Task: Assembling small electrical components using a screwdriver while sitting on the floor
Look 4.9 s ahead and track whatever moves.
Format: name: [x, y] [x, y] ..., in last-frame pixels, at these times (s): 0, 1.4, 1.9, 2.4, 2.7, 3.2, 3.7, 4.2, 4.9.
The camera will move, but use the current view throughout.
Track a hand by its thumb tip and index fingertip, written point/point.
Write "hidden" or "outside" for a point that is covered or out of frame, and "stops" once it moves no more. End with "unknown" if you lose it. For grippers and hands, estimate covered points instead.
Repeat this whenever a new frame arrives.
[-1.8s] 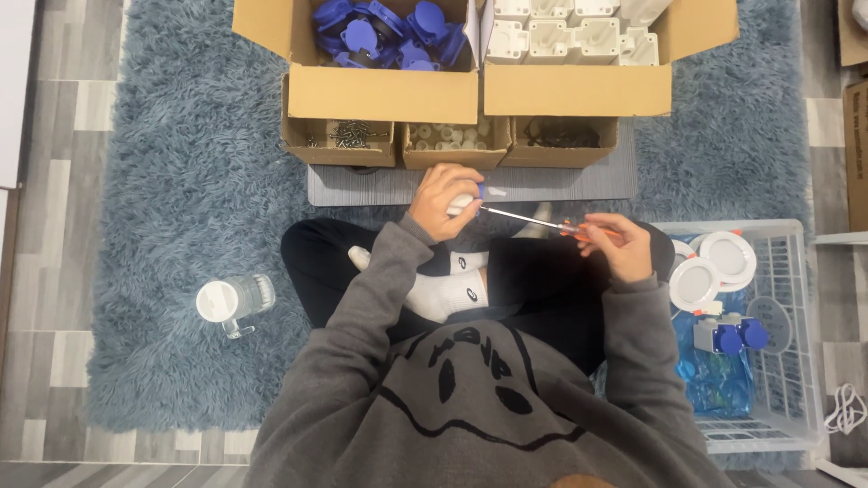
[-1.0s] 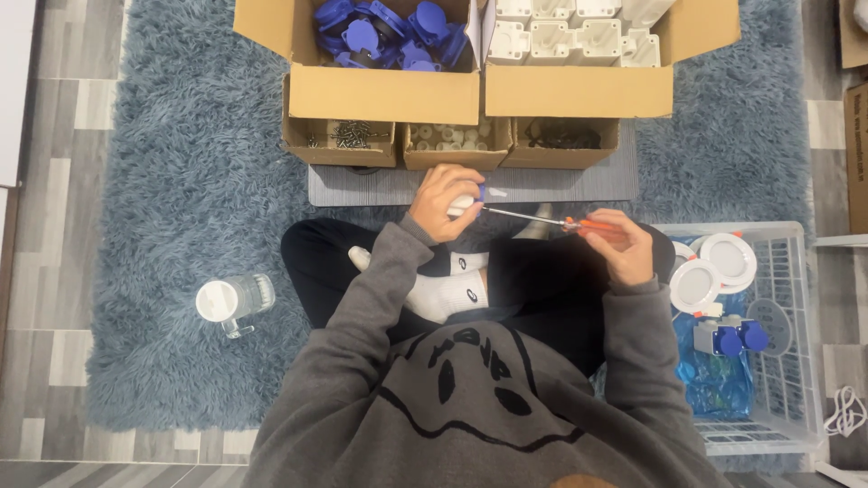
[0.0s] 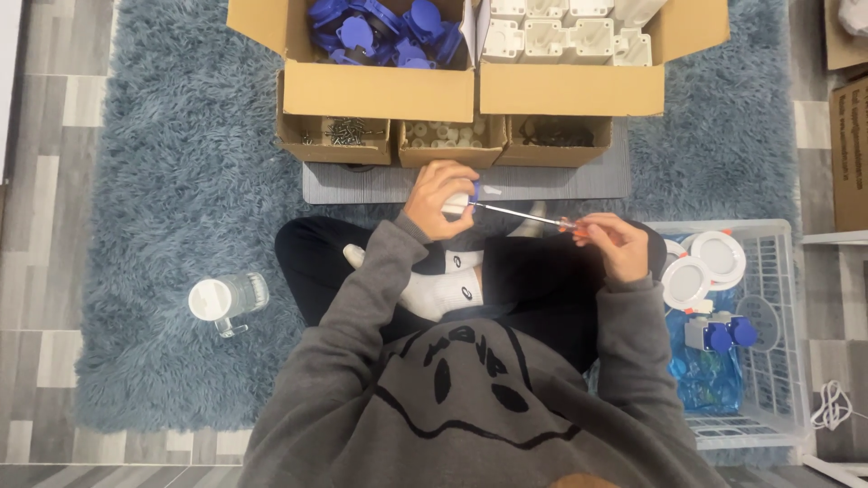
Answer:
orange-handled screwdriver: [553, 222] [560, 207] [563, 206] [562, 211] [559, 212] [559, 212] [558, 211] [556, 210] [551, 217]
left hand: [473, 207]/[475, 194] [472, 204]/[469, 174] [475, 204]/[476, 163] [477, 207]/[480, 189] stops
right hand: [592, 226]/[587, 220] [593, 231]/[599, 211] [620, 217]/[614, 205] [620, 215]/[614, 206] [618, 214]/[612, 207] [620, 213]/[613, 206] [616, 211]/[609, 202] [612, 207]/[602, 201] [599, 207]/[581, 206]

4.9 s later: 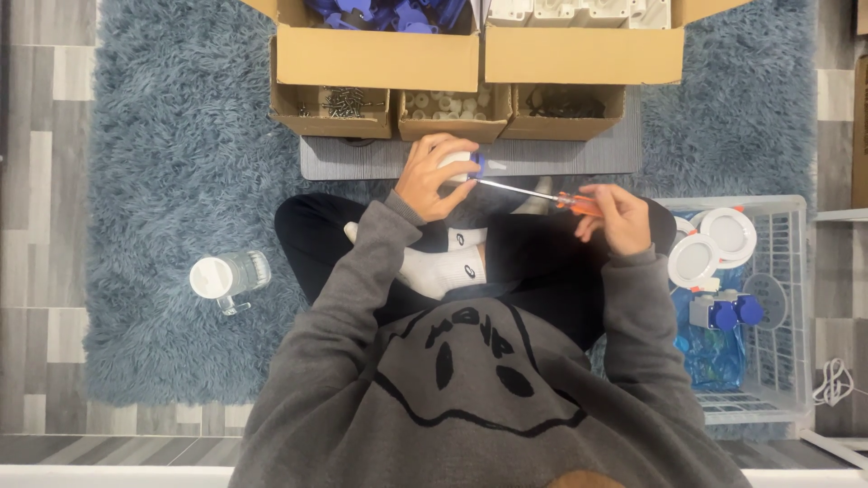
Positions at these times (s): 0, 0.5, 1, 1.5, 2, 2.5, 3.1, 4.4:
right hand: [604, 188]/[586, 186] [591, 195]/[581, 185] [586, 205]/[593, 187] [592, 200]/[596, 185] stops

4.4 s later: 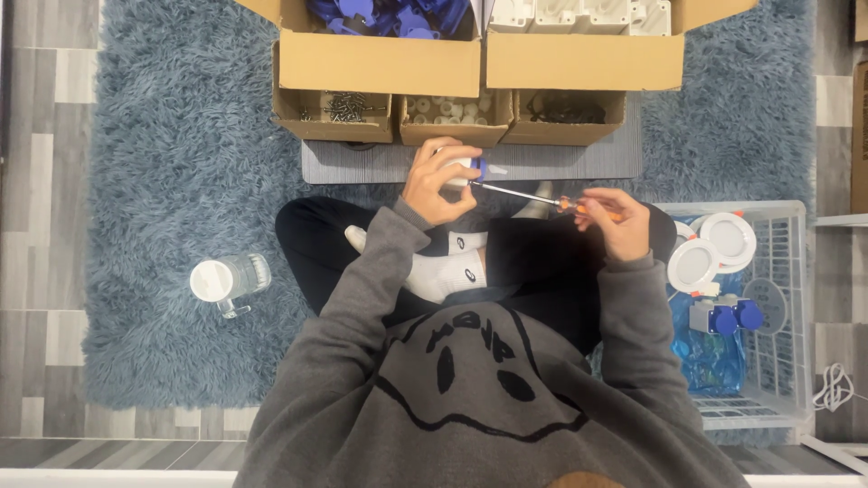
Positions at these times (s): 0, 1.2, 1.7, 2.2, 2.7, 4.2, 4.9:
left hand: [469, 187]/[480, 175] [470, 188]/[482, 176] [472, 188]/[482, 177] [479, 186]/[485, 173] [479, 180]/[485, 176] [478, 189]/[483, 154] [479, 192]/[477, 185]
right hand: [590, 201]/[588, 190] [595, 200]/[589, 193] [590, 208]/[588, 194] [607, 206]/[598, 203] [616, 208]/[605, 204] [625, 206]/[613, 193] [620, 207]/[607, 199]

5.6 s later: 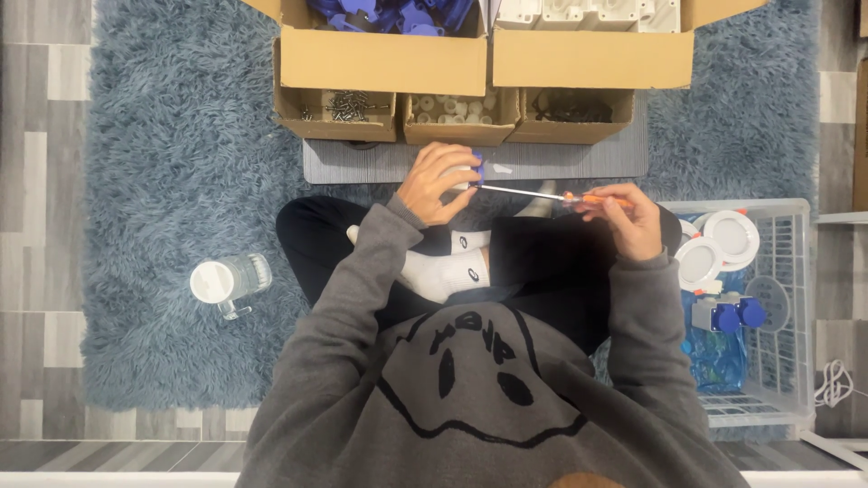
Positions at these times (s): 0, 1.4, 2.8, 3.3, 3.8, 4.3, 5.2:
orange-handled screwdriver: [562, 198] [556, 202] [556, 203] [557, 204] [564, 201] [571, 201] [536, 225]
left hand: [477, 188]/[480, 177] [474, 187]/[483, 179] [468, 187]/[481, 178] [468, 187]/[481, 177] [474, 183]/[480, 176] [480, 176]/[488, 170] [388, 108]/[385, 113]
right hand: [610, 198]/[600, 191] [596, 198]/[589, 188] [592, 200]/[590, 188] [597, 197]/[585, 192] [603, 206]/[600, 200] [616, 207]/[610, 199] [560, 222]/[558, 217]

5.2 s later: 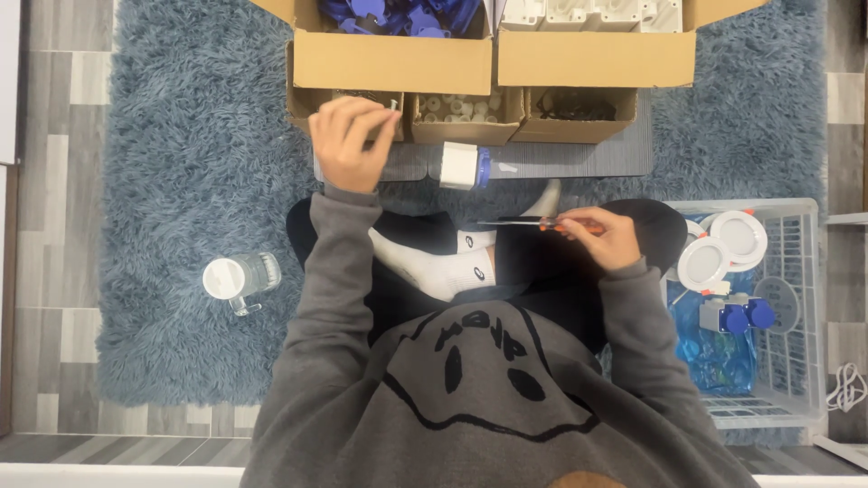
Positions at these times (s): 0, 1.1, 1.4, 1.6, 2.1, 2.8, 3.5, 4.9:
orange-handled screwdriver: [542, 224] [482, 260] [480, 259] [481, 259] [485, 282] [485, 282] [485, 282] [482, 274]
white socket housing: [458, 165] [465, 168] [468, 164] [471, 150] [471, 168] stops
blue socket cover: [483, 168] [481, 171] [473, 161] [475, 170] [484, 238] [488, 257] [482, 248] [422, 235]
left hand: [396, 108]/[393, 113] [479, 196]/[493, 164] [486, 188]/[490, 150] [494, 192]/[488, 155] [502, 267]/[491, 232] [505, 284]/[493, 252] [495, 267]/[489, 243] [430, 244]/[420, 223]
right hand: [567, 222]/[565, 216] [476, 294]/[473, 271] [473, 296]/[471, 271] [472, 294]/[472, 268] [519, 228]/[515, 216] [507, 238]/[499, 235] [507, 228]/[507, 224] [465, 266]/[471, 251]

